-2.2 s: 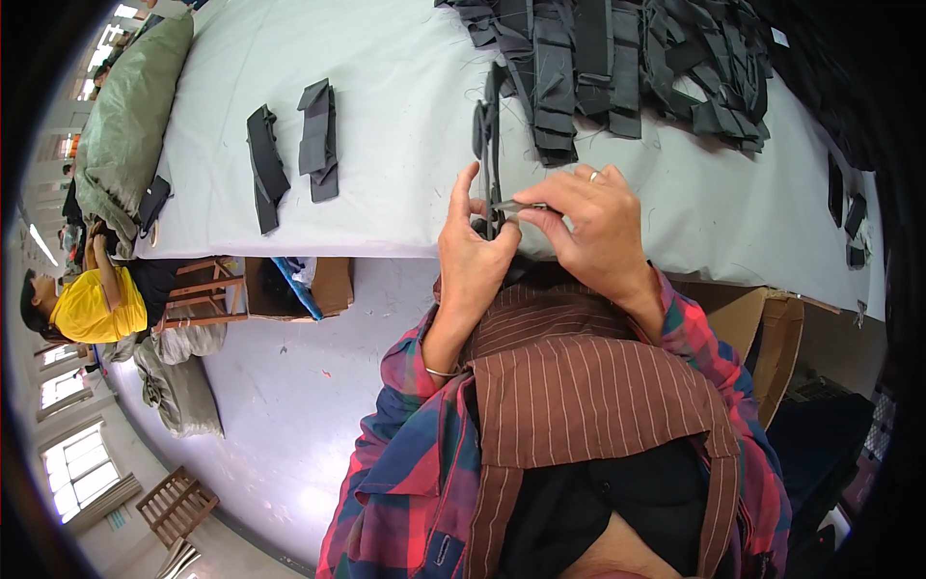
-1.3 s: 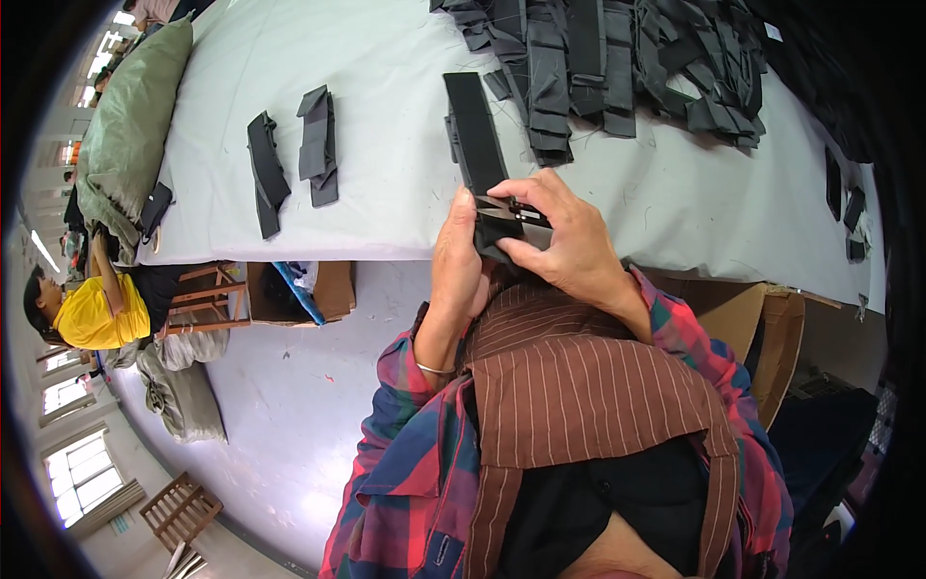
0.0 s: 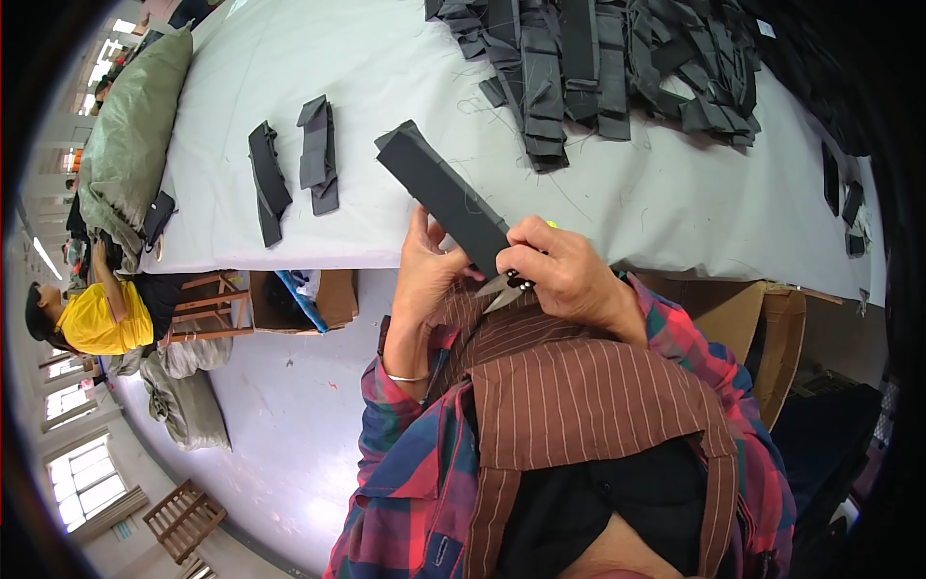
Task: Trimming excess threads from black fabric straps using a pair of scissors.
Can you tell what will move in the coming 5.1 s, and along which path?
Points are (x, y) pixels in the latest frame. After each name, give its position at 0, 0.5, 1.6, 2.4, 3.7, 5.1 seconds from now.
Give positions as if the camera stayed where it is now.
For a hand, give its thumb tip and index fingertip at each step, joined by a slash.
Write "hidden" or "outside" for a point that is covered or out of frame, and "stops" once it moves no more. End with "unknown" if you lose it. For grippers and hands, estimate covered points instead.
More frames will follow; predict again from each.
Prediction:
black fabric strap: (460, 211) (483, 209) (489, 224) (492, 231) (496, 236) (486, 249)
thread snips with neon yellow tassel: (512, 285) (523, 281) (516, 158) (568, 154) (542, 224) (529, 230)
left hand: (484, 241)/(452, 200) (440, 219)/(450, 197) (491, 225)/(480, 220) (496, 236)/(472, 175) (500, 251)/(491, 190) (473, 236)/(470, 189)
right hand: (520, 267)/(509, 266) (541, 266)/(515, 265) (511, 167)/(515, 151) (557, 157)/(556, 140) (524, 227)/(525, 218) (524, 233)/(525, 217)

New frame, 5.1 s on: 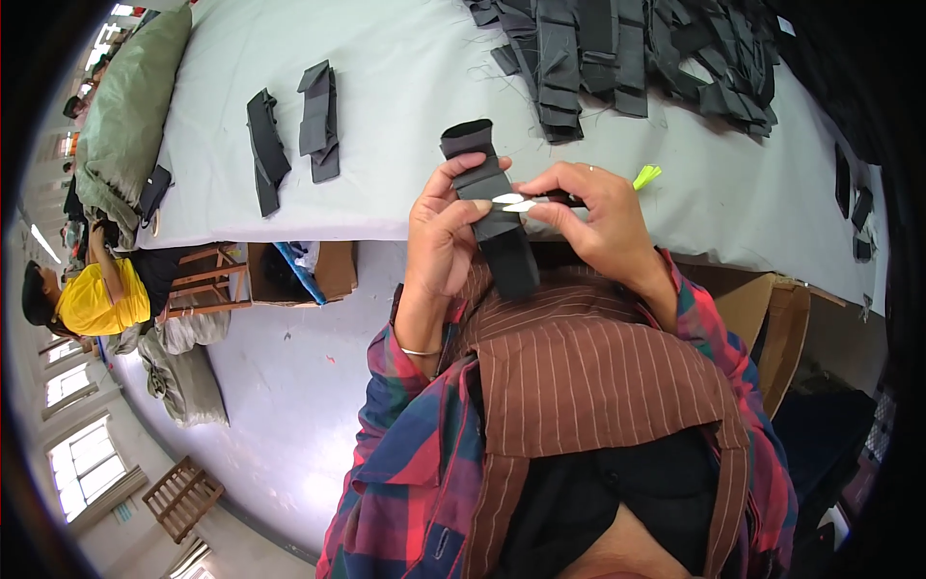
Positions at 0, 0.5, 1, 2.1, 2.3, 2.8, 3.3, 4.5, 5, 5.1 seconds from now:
black fabric strap: (495, 220) (491, 208) (495, 206) (479, 227) (476, 226) (497, 227) (498, 236) (483, 264) (462, 262) (458, 262)
thread snips with neon yellow tassel: (541, 201) (522, 227) (526, 225) (550, 198) (546, 198) (552, 198) (581, 181) (539, 234) (518, 246) (504, 247)
left hand: (482, 205)/(480, 156) (480, 204)/(476, 156) (484, 204)/(481, 158) (461, 202)/(458, 177) (453, 206)/(460, 173) (485, 214)/(487, 173) (484, 226)/(490, 189) (400, 247)/(464, 212) (370, 251)/(432, 207) (376, 243)/(435, 203)
right hand: (536, 204)/(537, 188) (517, 237)/(521, 218) (517, 236)/(521, 219) (537, 202)/(541, 189) (532, 202)/(536, 190) (523, 198)/(522, 192) (563, 185)/(569, 189) (529, 244)/(511, 247) (508, 253)/(480, 231) (509, 251)/(473, 229)

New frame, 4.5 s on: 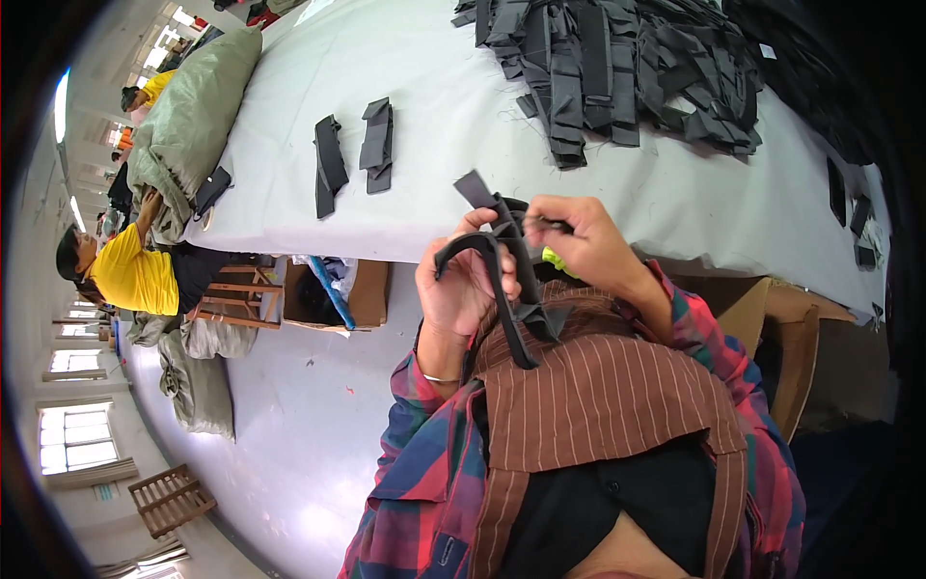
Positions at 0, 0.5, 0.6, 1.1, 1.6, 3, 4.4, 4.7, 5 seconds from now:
black fabric strap: (503, 253) (486, 252) (483, 253) (511, 246) (512, 229) (535, 181) (529, 152) (519, 155) (513, 162)
thread snips with neon yellow tassel: (547, 224) (531, 233) (520, 237) (540, 226) (564, 224) (598, 152) (573, 137) (561, 157) (569, 138)
left hand: (438, 232)/(490, 212) (414, 235)/(465, 207) (419, 231)/(468, 206) (473, 216)/(510, 202) (487, 216)/(510, 191) (552, 213)/(558, 184) (507, 130)/(513, 141) (497, 128)/(509, 139) (495, 129)/(504, 142)
right hand: (539, 233)/(525, 234) (522, 240)/(501, 220) (524, 242)/(496, 221) (545, 230)/(530, 221) (552, 231)/(533, 219) (572, 184)/(562, 138) (550, 132)/(541, 121) (545, 162)/(525, 134) (550, 151)/(545, 117)

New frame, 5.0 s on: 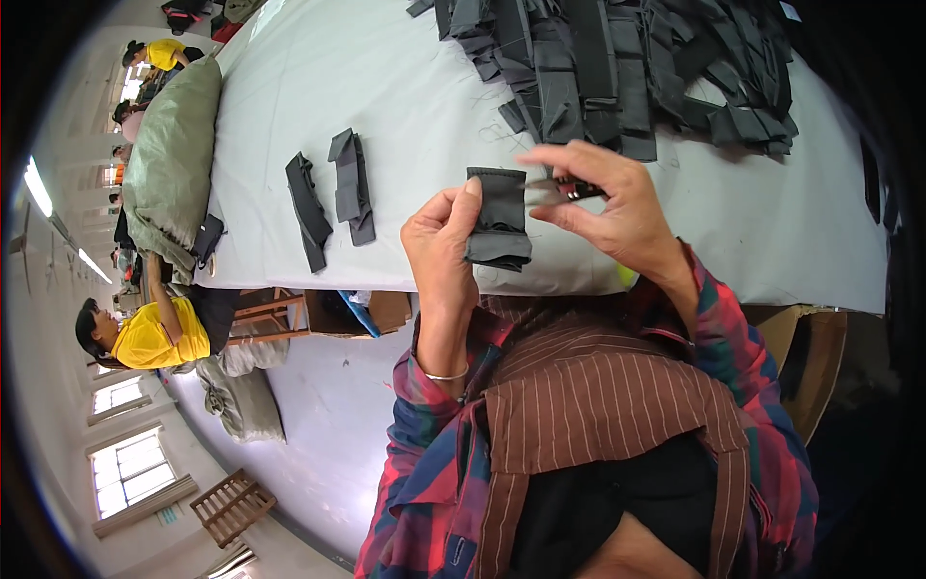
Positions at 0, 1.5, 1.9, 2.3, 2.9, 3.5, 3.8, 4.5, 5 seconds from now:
black fabric strap: (498, 219) (474, 185) (476, 189) (465, 186) (463, 189) (466, 196) (473, 200) (481, 199) (491, 202)
thread snips with neon yellow tassel: (564, 190) (547, 211) (536, 222) (553, 213) (556, 212) (557, 217) (558, 219) (525, 232) (552, 207)
left hand: (470, 181)/(485, 191) (490, 227)/(465, 215) (499, 225)/(472, 221) (497, 221)/(464, 223) (493, 224)/(462, 227) (495, 228)/(464, 232) (491, 225)/(461, 228) (501, 233)/(475, 225) (503, 232)/(466, 211)
right hand: (541, 210)/(530, 164) (544, 223)/(535, 197) (536, 231)/(535, 207) (552, 223)/(551, 203) (553, 221)/(553, 203) (572, 181)/(553, 153) (540, 227)/(530, 210) (525, 242)/(520, 220) (524, 232)/(521, 221)

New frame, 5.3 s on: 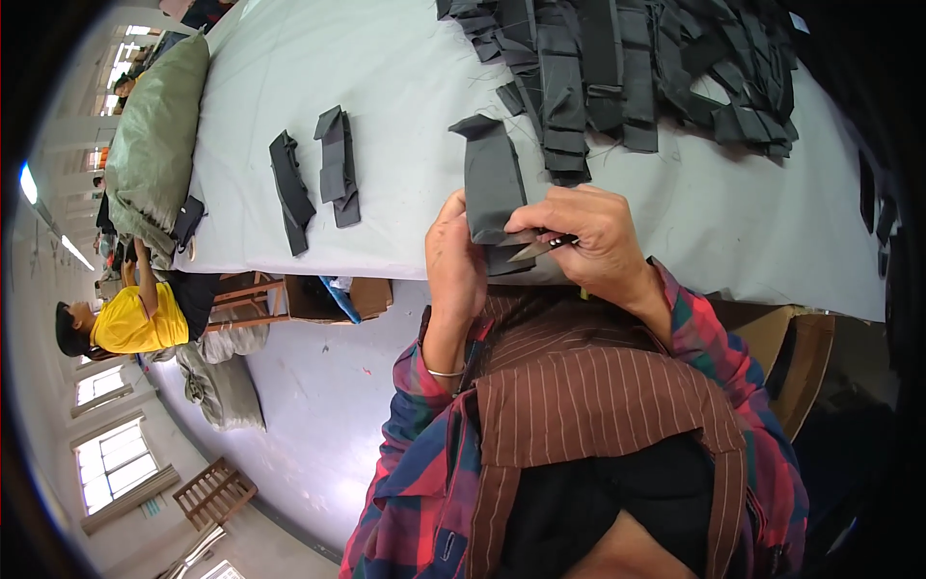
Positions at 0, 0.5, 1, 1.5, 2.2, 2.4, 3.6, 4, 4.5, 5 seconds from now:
black fabric strap: (495, 193) (493, 191) (504, 192) (511, 195) (479, 167) (524, 163) (525, 223) (527, 225) (527, 227) (521, 230)
thread snips with neon yellow tassel: (541, 242) (561, 190) (545, 199) (535, 206) (580, 166) (562, 177) (572, 225) stops
left hand: (474, 204)/(491, 189) (495, 215)/(493, 197) (512, 227)/(513, 206) (518, 233)/(521, 219) (496, 228)/(495, 203) (531, 246)/(544, 214) (530, 204)/(506, 180) (530, 203)/(507, 183) (533, 205)/(508, 187) (518, 210)/(502, 181)
right hand: (545, 235)/(522, 223) (552, 202)/(546, 177) (542, 211)/(540, 187) (540, 212)/(538, 195) (548, 178)/(565, 165) (530, 190)/(548, 160) (576, 232)/(580, 217) (569, 236)/(575, 225) (569, 237)/(580, 231) (570, 228)/(570, 216)

